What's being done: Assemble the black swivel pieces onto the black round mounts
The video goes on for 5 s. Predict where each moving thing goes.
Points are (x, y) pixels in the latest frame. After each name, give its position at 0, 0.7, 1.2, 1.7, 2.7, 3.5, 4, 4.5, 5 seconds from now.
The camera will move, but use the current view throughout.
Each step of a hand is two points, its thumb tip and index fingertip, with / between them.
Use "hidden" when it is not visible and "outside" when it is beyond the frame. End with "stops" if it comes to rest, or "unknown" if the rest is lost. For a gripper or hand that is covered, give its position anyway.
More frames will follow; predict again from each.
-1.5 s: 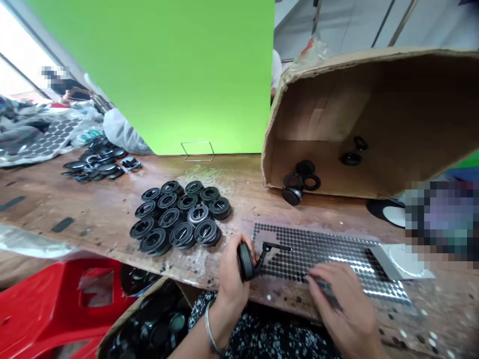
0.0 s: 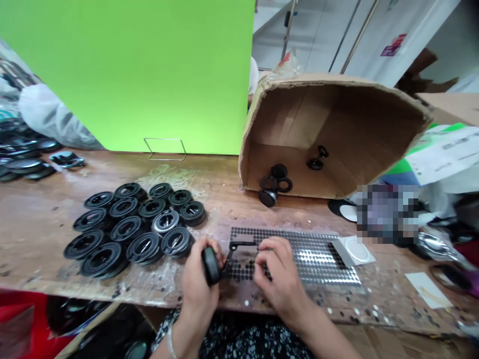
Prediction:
black round mount with swivel ring: (213, 265) (243, 272) (238, 272) (236, 278) (248, 279) (250, 284) (249, 273) (206, 270) (211, 277)
left hand: (211, 238)/(213, 255) (235, 247)/(241, 262) (228, 244)/(236, 261) (229, 250)/(235, 266) (243, 247)/(247, 267) (241, 252)/(249, 273) (254, 283)/(253, 255) (193, 242)/(205, 254) (199, 245)/(213, 256)
right hand: (262, 261)/(258, 267) (264, 259)/(259, 259) (270, 271)/(255, 261) (262, 267)/(256, 268) (279, 268)/(287, 241) (268, 268)/(266, 268) (266, 254)/(265, 261) (258, 263)/(256, 269) (261, 263)/(262, 268)

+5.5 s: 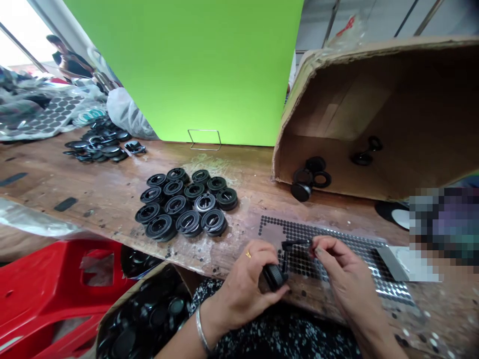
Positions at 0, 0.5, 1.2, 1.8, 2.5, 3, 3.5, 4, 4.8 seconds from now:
black round mount with swivel ring: (275, 274) (271, 268) (236, 248) (228, 262) (268, 294) (279, 298) (286, 274) (281, 260) (129, 194)
left hand: (285, 289)/(280, 264) (278, 279)/(273, 259) (229, 229)/(232, 231) (227, 232)/(234, 256) (264, 275)/(262, 306) (292, 317)/(281, 319) (321, 328)/(279, 241) (290, 296)/(280, 251) (124, 195)/(122, 200)
right hand: (315, 248)/(318, 253) (308, 258)/(310, 267) (295, 247)/(299, 253) (281, 239)/(280, 240) (282, 276)/(271, 268) (307, 260)/(268, 240) (286, 246)/(287, 260) (286, 239)/(281, 248) (296, 262)/(287, 263)

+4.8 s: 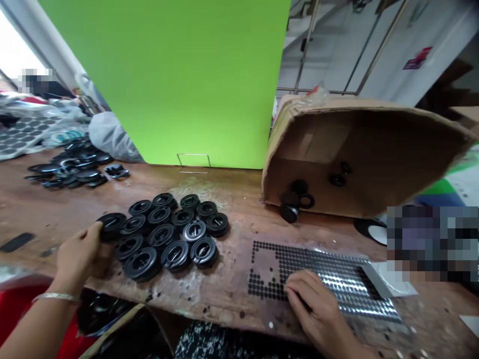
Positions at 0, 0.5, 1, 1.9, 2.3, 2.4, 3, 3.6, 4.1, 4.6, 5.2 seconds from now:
black round mount with swivel ring: (296, 191) (298, 190) (289, 176) (235, 281) (227, 276) (227, 277) (256, 291) (243, 286) (234, 284) (240, 288) (261, 298)
left hand: (103, 225)/(101, 232) (199, 255)/(201, 247) unknown
right hand: (293, 291)/(284, 292) (299, 200)/(294, 197) (296, 178)/(291, 175) (284, 273)/(282, 277) (276, 268)/(275, 272) (277, 269)/(275, 274) (272, 293)/(268, 300) (289, 301)/(280, 289) (279, 275)/(277, 282) (278, 280)/(275, 285) (280, 283)/(276, 283)

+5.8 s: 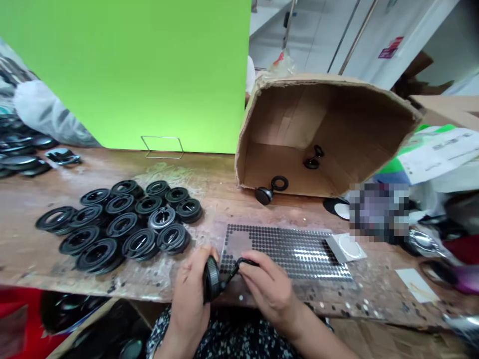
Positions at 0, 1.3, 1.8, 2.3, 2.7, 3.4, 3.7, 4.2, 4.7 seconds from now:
black round mount with swivel ring: (215, 278) (199, 277) (227, 287) (226, 285) (224, 289) (193, 273) (192, 276) (213, 279) (216, 275)
left hand: (213, 244)/(216, 265) (190, 244)/(206, 256) (222, 252)/(234, 267) (227, 251)/(233, 266) (221, 251)/(231, 266) (188, 245)/(197, 256) (181, 247)/(194, 256) (198, 250)/(211, 260) (201, 248)/(212, 259)
right hand: (251, 274)/(239, 267) (253, 255)/(253, 263) (242, 265)/(239, 272) (243, 273)/(233, 272) (249, 278)/(237, 276) (247, 263)/(244, 267) (243, 265)/(241, 270) (241, 260)/(237, 265) (245, 266)/(234, 262)

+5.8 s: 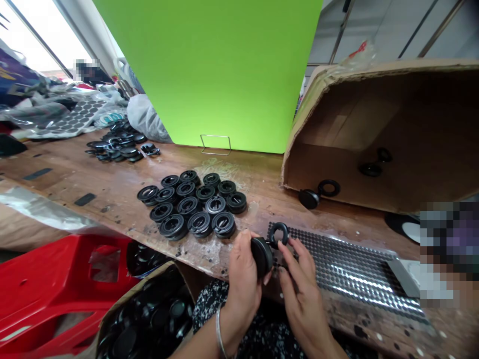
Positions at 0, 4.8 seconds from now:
black round mount with swivel ring: (263, 255) (204, 164)
left hand: (250, 231)/(257, 243) (281, 266)/(285, 289)
right hand: (286, 273)/(280, 247) (306, 199)/(308, 200)

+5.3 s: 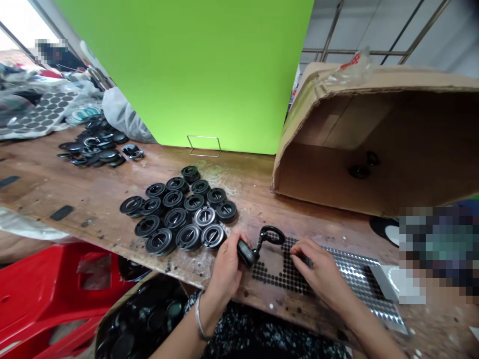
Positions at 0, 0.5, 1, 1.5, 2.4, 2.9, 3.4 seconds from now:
black round mount with swivel ring: (250, 250) (242, 252) (253, 264) (252, 264) (245, 258) (248, 256) (258, 259)
left hand: (241, 230)/(246, 244) (226, 230)/(240, 245) (240, 237)/(251, 256) (240, 234)/(249, 258) (235, 232)/(243, 253) (236, 229)/(243, 250) (248, 230)/(255, 254)
right hand: (291, 257)/(287, 258) (288, 255)/(285, 259) (271, 270)/(269, 276) (273, 291)/(255, 273) (290, 257)/(286, 261) (292, 261)/(286, 263) (293, 253)/(288, 257)

